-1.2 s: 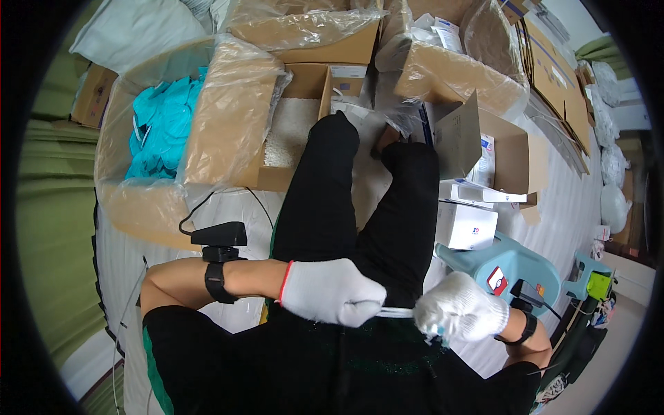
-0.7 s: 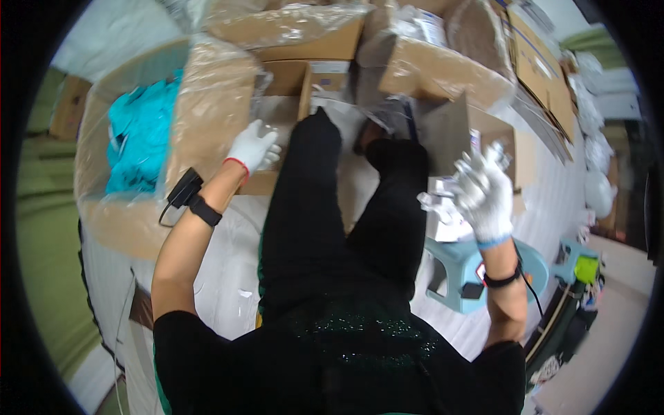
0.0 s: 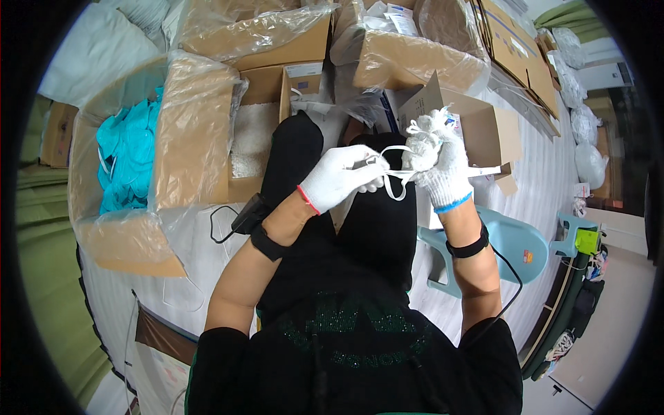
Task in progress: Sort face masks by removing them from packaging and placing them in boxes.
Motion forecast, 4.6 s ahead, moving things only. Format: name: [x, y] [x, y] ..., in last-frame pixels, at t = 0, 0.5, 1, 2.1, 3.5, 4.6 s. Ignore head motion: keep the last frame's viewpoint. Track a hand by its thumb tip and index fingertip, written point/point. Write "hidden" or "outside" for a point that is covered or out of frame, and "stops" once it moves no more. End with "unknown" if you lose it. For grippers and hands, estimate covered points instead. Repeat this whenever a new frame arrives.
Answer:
bundle of white elastic mask straps: [423, 145] [425, 153] [353, 192] [407, 289] [342, 174] [291, 1]
left hand: [380, 173]/[388, 167] [373, 177]/[370, 184] [350, 150]/[346, 154] [360, 292]/[353, 291] [350, 161]/[356, 157] outside/[234, 6]
right hand: [435, 116]/[435, 126] [445, 123]/[435, 133] [365, 189]/[354, 191] [391, 277]/[419, 281] [396, 155]/[358, 155] [401, 206]/[394, 201]

